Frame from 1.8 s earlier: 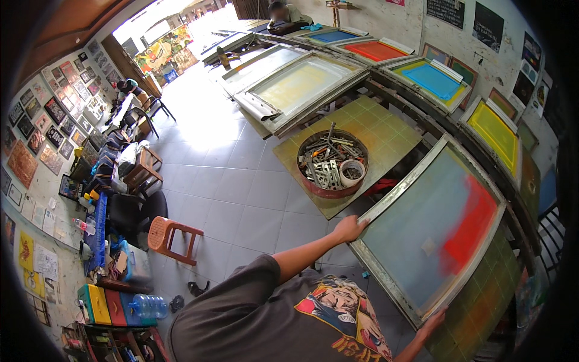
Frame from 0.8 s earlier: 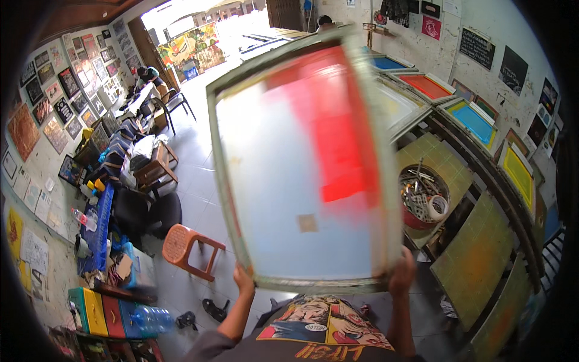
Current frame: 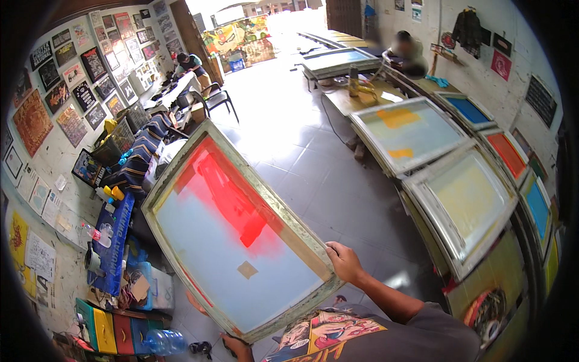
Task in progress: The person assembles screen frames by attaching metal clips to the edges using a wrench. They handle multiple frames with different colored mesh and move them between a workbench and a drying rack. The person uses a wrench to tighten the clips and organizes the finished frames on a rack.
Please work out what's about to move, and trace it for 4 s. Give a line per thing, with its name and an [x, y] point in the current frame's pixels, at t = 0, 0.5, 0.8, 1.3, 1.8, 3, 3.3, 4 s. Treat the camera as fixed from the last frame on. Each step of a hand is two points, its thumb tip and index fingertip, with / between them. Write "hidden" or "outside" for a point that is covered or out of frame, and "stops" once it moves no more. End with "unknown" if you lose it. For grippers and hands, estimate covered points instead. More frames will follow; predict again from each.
screen frame with red-patched mesh: [237, 233] [235, 151] [258, 117] [283, 76] [327, 62] [339, 61] [345, 57] [345, 57]
left hand: [220, 333]/[228, 326] [185, 228]/[200, 227] [195, 159]/[206, 164] [226, 172]/[229, 179] [226, 125]/[225, 129] [258, 103]/[257, 107] [259, 110]/[259, 109] [290, 123]/[291, 126]
right hand: [328, 251]/[328, 246] [290, 164]/[292, 166] [301, 135]/[300, 140] [305, 86]/[305, 90] [327, 69]/[330, 75] [332, 67]/[335, 71] [320, 54]/[324, 46] [265, 146]/[269, 151]

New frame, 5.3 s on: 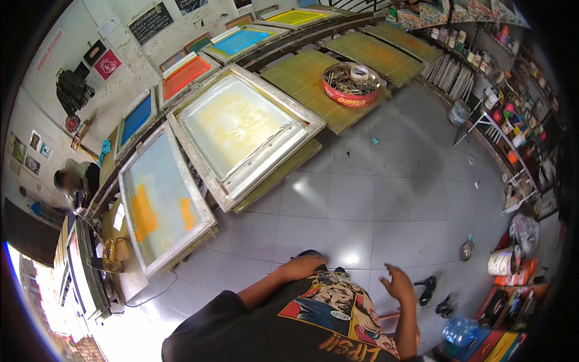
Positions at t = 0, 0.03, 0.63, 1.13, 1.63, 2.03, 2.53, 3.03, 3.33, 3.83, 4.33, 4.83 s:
left hand: [322, 272]/[324, 263] [328, 268]/[330, 259] [386, 164]/[384, 166] [423, 118]/[421, 124] [386, 116]/[378, 113] [364, 101]/[353, 84] [368, 102]/[356, 89] [369, 95]/[364, 91] [368, 98]/[364, 94] [367, 101]/[364, 100] [367, 97]/[364, 97] [355, 93]/[351, 94]
right hand: [381, 279]/[387, 265] [388, 268]/[393, 253] [420, 242]/[423, 242] [447, 155]/[446, 153] [417, 107]/[411, 103] [419, 109]/[412, 106] [407, 93]/[400, 90] [366, 84]/[361, 81] [362, 74]/[359, 74] [363, 81]/[360, 79] [371, 84]/[362, 76] [372, 83]/[365, 79]

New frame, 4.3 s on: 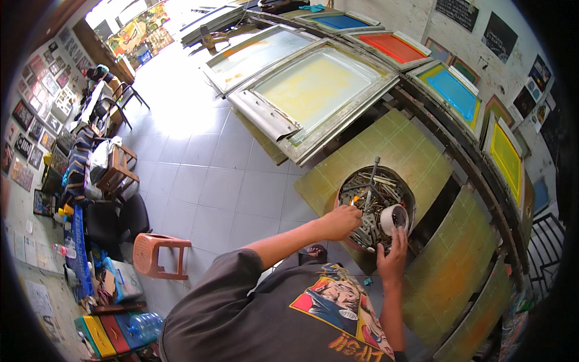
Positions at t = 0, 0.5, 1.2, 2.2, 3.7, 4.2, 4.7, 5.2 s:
silver screen frame with orange-patched mesh: [259, 56] [259, 56] [259, 56] [259, 56] [244, 49] [255, 82] [308, 215] [391, 328]
dark-handled metal wrench: hidden hidden [377, 230] [217, 133] [216, 107] [179, 198] [205, 303] outside
left hand: [353, 233]/[354, 227] [345, 204]/[344, 200] [357, 192]/[357, 190] [189, 85]/[189, 89] [204, 62]/[204, 70] [200, 85]/[205, 93] [241, 134]/[244, 148] [347, 213]/[348, 228]
right hand: [382, 245]/[394, 230] [373, 240]/[380, 228] [383, 240]/[387, 237] [211, 128]/[214, 130] [217, 102]/[218, 105] [180, 188]/[194, 192] [204, 290]/[221, 308] outside

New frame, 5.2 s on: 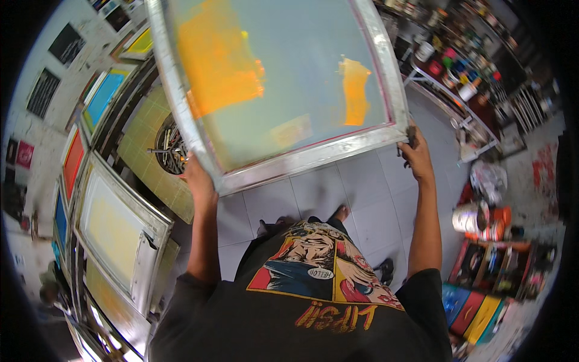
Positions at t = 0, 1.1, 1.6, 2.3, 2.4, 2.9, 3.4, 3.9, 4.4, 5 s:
silver screen frame with orange-patched mesh: [276, 68] outside outside outside outside [230, 25] [251, 53] [241, 61] stops
dark-handled metal wrench: [410, 138] outside outside [294, 13] [300, 16] [327, 32] [336, 62] [327, 62] [324, 53] [327, 55]
left hand: [189, 154]/[205, 151] outside unknown
right hand: [398, 145]/[404, 120] outside outside [283, 15]/[278, 14] [296, 31]/[292, 31] [322, 15]/[320, 21] [328, 49]/[328, 53] [317, 52]/[320, 56] stops

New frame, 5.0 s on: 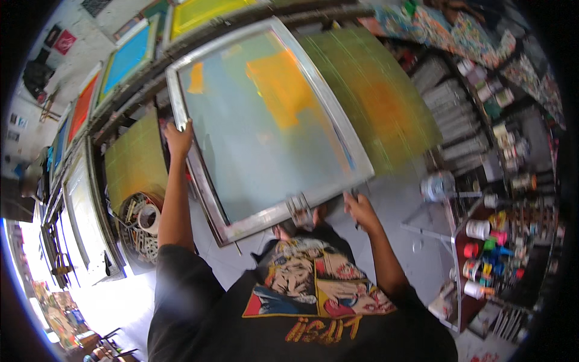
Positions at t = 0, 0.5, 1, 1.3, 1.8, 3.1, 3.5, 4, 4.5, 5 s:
silver screen frame with orange-patched mesh: [262, 127] [274, 133] [264, 134] stops
dark-handled metal wrench: [355, 210] [380, 177] [370, 173] [369, 170] [369, 164] [365, 186] [379, 186] [324, 198] [314, 215] [317, 227]
left hand: [190, 122]/[174, 124] [305, 221]/[293, 200] [305, 216]/[288, 198] [305, 213]/[288, 198] [305, 212]/[290, 197] [302, 213]/[287, 198] [305, 222]/[286, 211] [306, 226]/[291, 211] [306, 227]/[293, 208] [301, 224]/[290, 204]
right hand: [346, 193]/[347, 201] [382, 182]/[380, 175] [374, 175]/[377, 174] [369, 177]/[368, 178] [376, 163]/[375, 158] [363, 188]/[360, 194] [382, 190]/[378, 183] [317, 216]/[310, 205] [315, 216]/[312, 210] [310, 216]/[311, 213]

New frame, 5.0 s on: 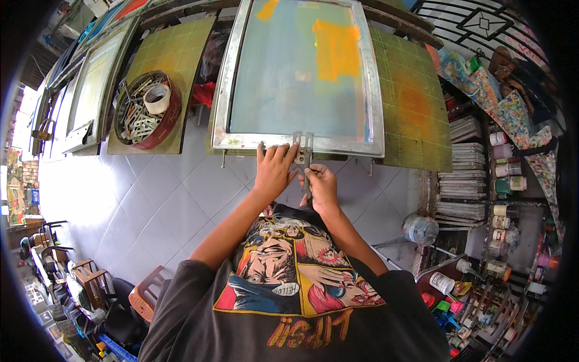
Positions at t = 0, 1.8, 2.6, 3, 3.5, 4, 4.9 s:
dark-handled metal wrench: [308, 183] [312, 173] [288, 177] [291, 174] [290, 170] [318, 158] [291, 151]
left hand: [294, 171]/[296, 145] [293, 164]/[297, 144] [291, 163]/[300, 144] [291, 161]/[301, 142] [290, 159]/[298, 142] [293, 161]/[297, 144] [286, 157]/[282, 154]
right hand: [307, 168]/[308, 166] [314, 176]/[311, 171] [291, 170]/[287, 166] [286, 169]/[282, 164] [281, 166]/[279, 161] [325, 161]/[325, 166] [300, 158]/[302, 155]

